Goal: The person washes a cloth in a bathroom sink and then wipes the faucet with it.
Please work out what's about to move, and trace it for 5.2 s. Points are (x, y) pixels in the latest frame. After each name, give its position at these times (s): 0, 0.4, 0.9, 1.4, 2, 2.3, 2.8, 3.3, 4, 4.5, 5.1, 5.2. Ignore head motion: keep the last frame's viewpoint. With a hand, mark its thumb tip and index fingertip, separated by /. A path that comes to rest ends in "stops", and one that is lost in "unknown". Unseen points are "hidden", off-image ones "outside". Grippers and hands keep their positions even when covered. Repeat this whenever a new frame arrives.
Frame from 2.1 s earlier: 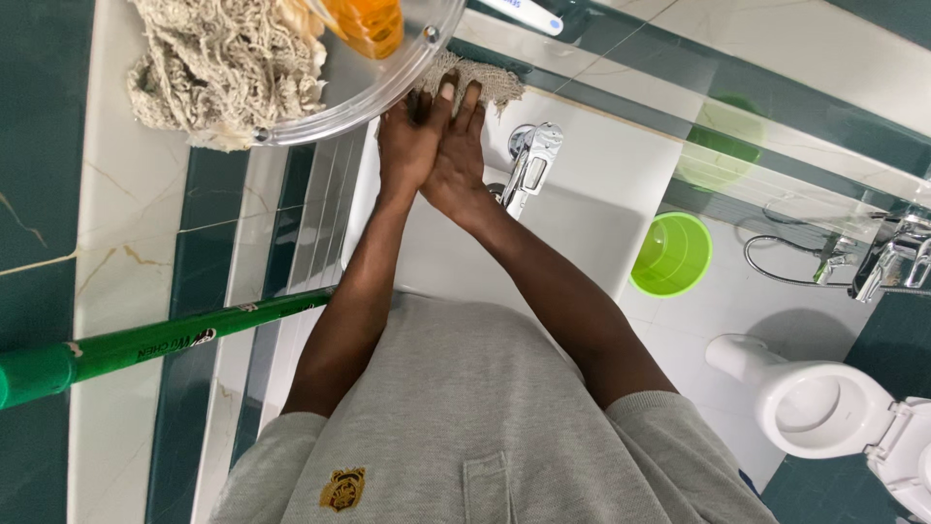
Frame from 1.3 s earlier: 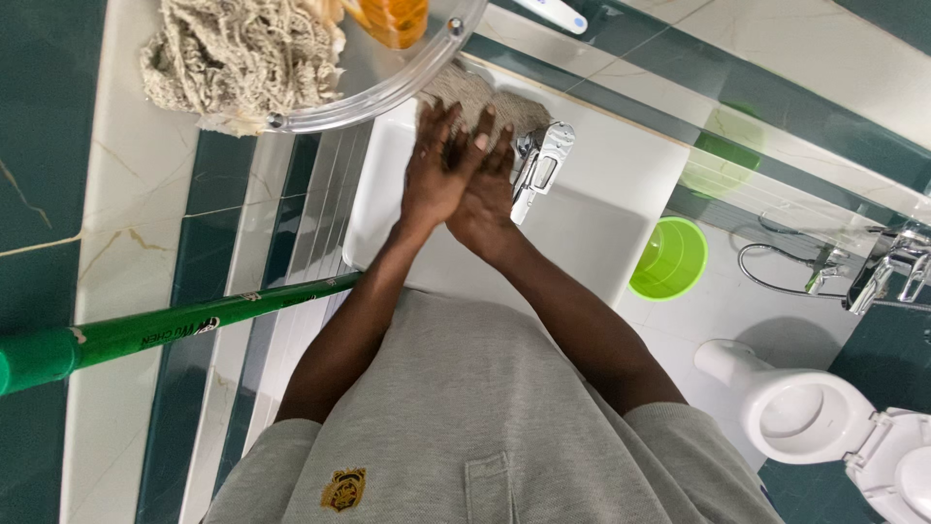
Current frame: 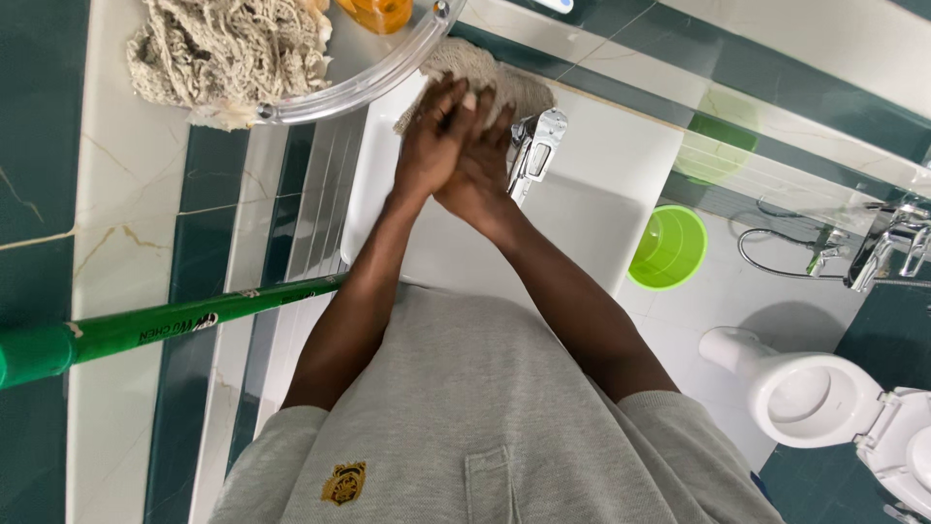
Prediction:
beige knitted cloth: (477, 82) (440, 93) (498, 263) (629, 146) (656, 179) (667, 145) (643, 209) (528, 183) (578, 206) (526, 233) (565, 268) (537, 241)
left hand: (474, 102)/(465, 80) (433, 119)/(434, 107) (502, 271)/(502, 238) (648, 223)/(619, 160) (650, 232)/(649, 188) (651, 196)/(671, 159) (616, 257)/(637, 228) (498, 214)/(500, 205) (549, 249)/(559, 226) (519, 271)/(514, 253) (538, 296)/(535, 283) (513, 278)/(509, 264)
right hand: (430, 165)/(453, 98) (426, 156)/(440, 104) (509, 285)/(514, 250) (604, 196)/(620, 164) (647, 233)/(651, 200) (660, 198)/(667, 166) (628, 267)/(639, 236) (505, 223)/(506, 208) (554, 255)/(559, 236) (516, 278)/(526, 261) (538, 304)/(550, 298) (516, 287)/(526, 274)

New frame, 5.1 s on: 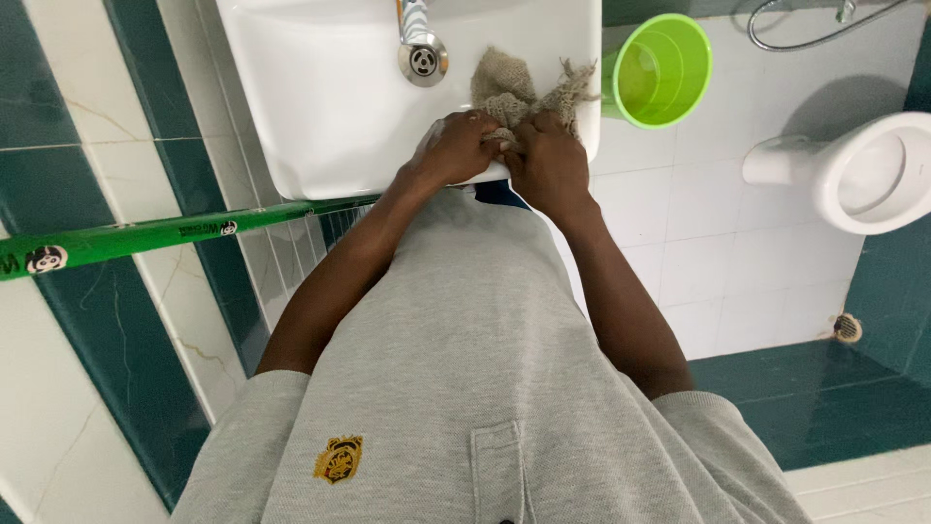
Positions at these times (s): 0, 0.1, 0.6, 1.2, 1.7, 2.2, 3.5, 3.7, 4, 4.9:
beige knitted cloth: (521, 96) (479, 83) (434, 66) (396, 58) (397, 41) (366, 32) outside outside outside outside
left hand: (505, 145)/(499, 135) (472, 139)/(464, 128) (440, 118)/(436, 102) (412, 108)/(397, 84) (421, 66)/(394, 42) (383, 63)/(355, 25) outside outside outside outside
right hand: (506, 152)/(517, 138) (477, 146)/(483, 128) (455, 122)/(442, 102) (431, 113)/(407, 87) (432, 64)/(422, 28) (395, 59)/(411, 18) (291, 63)/outside (279, 52)/outside (266, 17)/outside (304, 19)/outside

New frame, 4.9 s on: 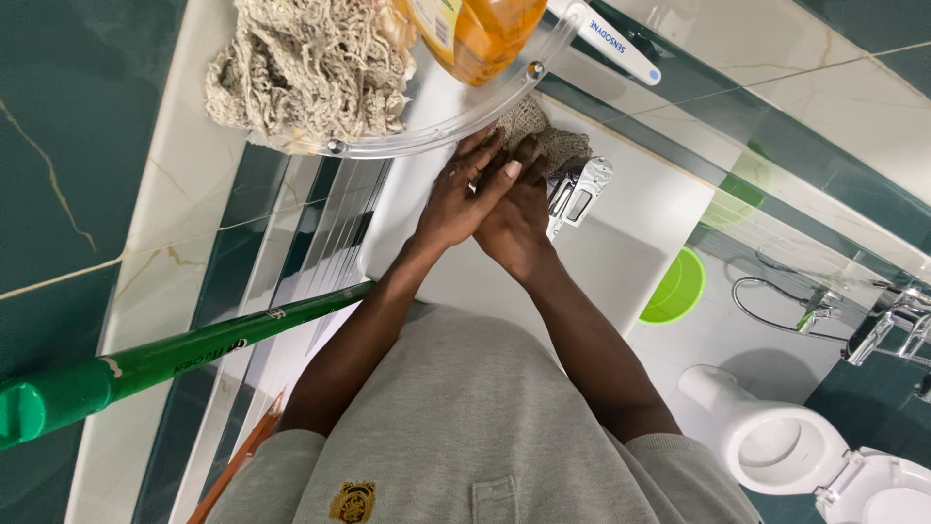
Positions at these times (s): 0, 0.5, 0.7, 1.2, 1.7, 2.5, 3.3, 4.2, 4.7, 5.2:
beige knitted cloth: (535, 134) (519, 112) (492, 107) (402, 184) (401, 212) (431, 256) (466, 276) (527, 259) (436, 182) (468, 192)
left hand: (511, 164)/(498, 131) (488, 143)/(464, 118) (480, 152)/(447, 125) (480, 240)/(413, 200) (479, 265)/(415, 223) (488, 297)/(437, 297) (478, 314)/(445, 291) (509, 300)/(506, 255) (448, 242)/(428, 198) (481, 233)/(458, 187)
right hand: (466, 187)/(485, 136) (446, 161)/(459, 115) (434, 157)/(446, 128) (422, 224)/(422, 197) (433, 253)/(416, 220) (450, 291)/(437, 263) (476, 307)/(458, 282) (518, 297)/(519, 266) (447, 220)/(440, 193) (470, 223)/(468, 190)

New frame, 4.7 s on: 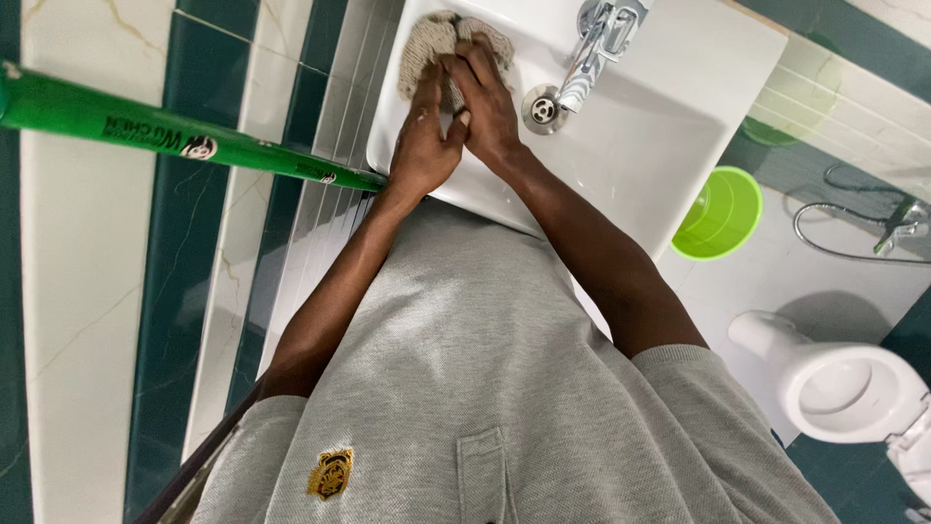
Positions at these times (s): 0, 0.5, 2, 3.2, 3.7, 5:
beige knitted cloth: (444, 47) (482, 62) (735, 135) (743, 72) (721, 5) (759, 58)
left hand: (461, 121)/(435, 66) (499, 111)/(470, 58) (683, 147)/(682, 116) (714, 161)/(736, 72) (697, 80)/(686, 10) (712, 130)/(733, 56)
right hand: (460, 102)/(449, 60) (486, 104)/(482, 59) (710, 162)/(711, 127) (699, 134)/(728, 83) (672, 65)/(701, 7) (694, 107)/(739, 65)

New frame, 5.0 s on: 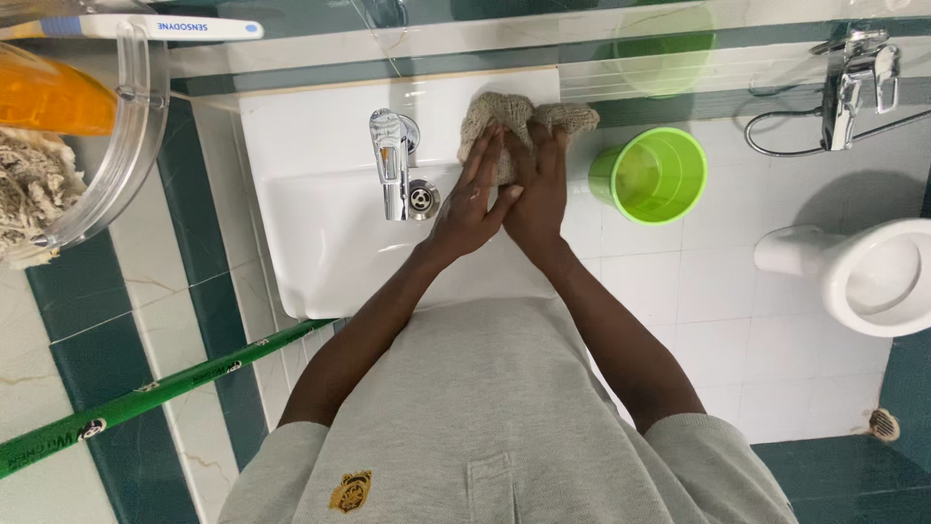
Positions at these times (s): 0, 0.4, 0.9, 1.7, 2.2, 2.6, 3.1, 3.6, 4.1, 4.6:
beige knitted cloth: (516, 119) (472, 91) (475, 109) (461, 87) (473, 105) (525, 114) (555, 104) (572, 172) (561, 199) (569, 270)
left hand: (516, 185)/(494, 129) (482, 147)/(449, 103) (487, 171)/(452, 126) (470, 142)/(435, 103) (492, 164)/(454, 121) (533, 176)/(508, 119) (572, 145)/(556, 98) (595, 207)/(588, 171) (564, 232)/(563, 199) (573, 303)/(576, 271)
right hand: (497, 171)/(506, 130) (466, 139)/(461, 103) (467, 162)/(463, 126) (456, 137)/(448, 101) (477, 156)/(468, 119) (517, 162)/(522, 124) (552, 140)/(563, 99) (575, 206)/(582, 167) (563, 228)/(574, 190) (571, 295)/(582, 254)

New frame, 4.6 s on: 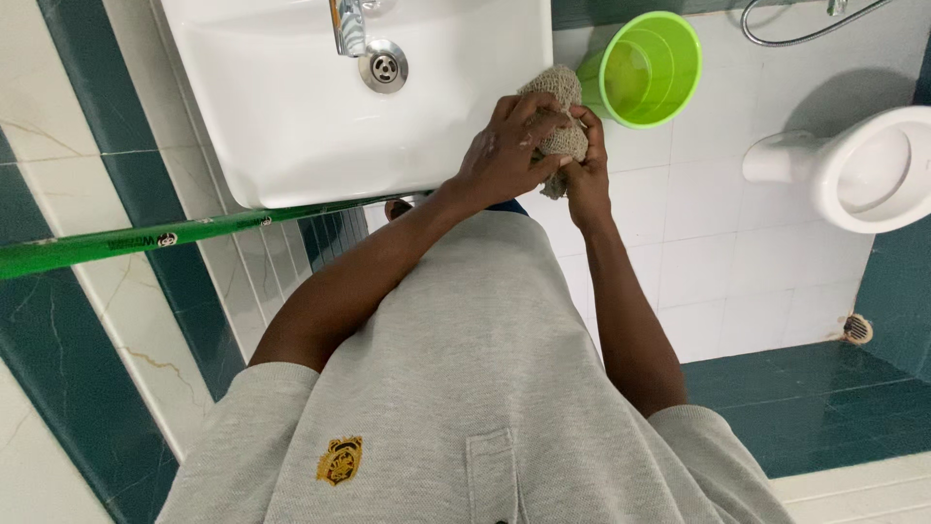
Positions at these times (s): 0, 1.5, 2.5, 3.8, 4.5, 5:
beige knitted cloth: (559, 122) (478, 155) (448, 130) (419, 89) outside (468, 20)
left hand: (565, 159)/(567, 119) (441, 185)/(443, 157) (431, 159)/(421, 144) (432, 135)/(417, 122) (512, 76)/(498, 24) (466, 77)/(466, 32)
right hand: (561, 157)/(573, 103) (459, 189)/(453, 153) (445, 161)/(447, 137) (444, 132)/(426, 104) (511, 54)/(496, 16) (473, 75)/(455, 28)

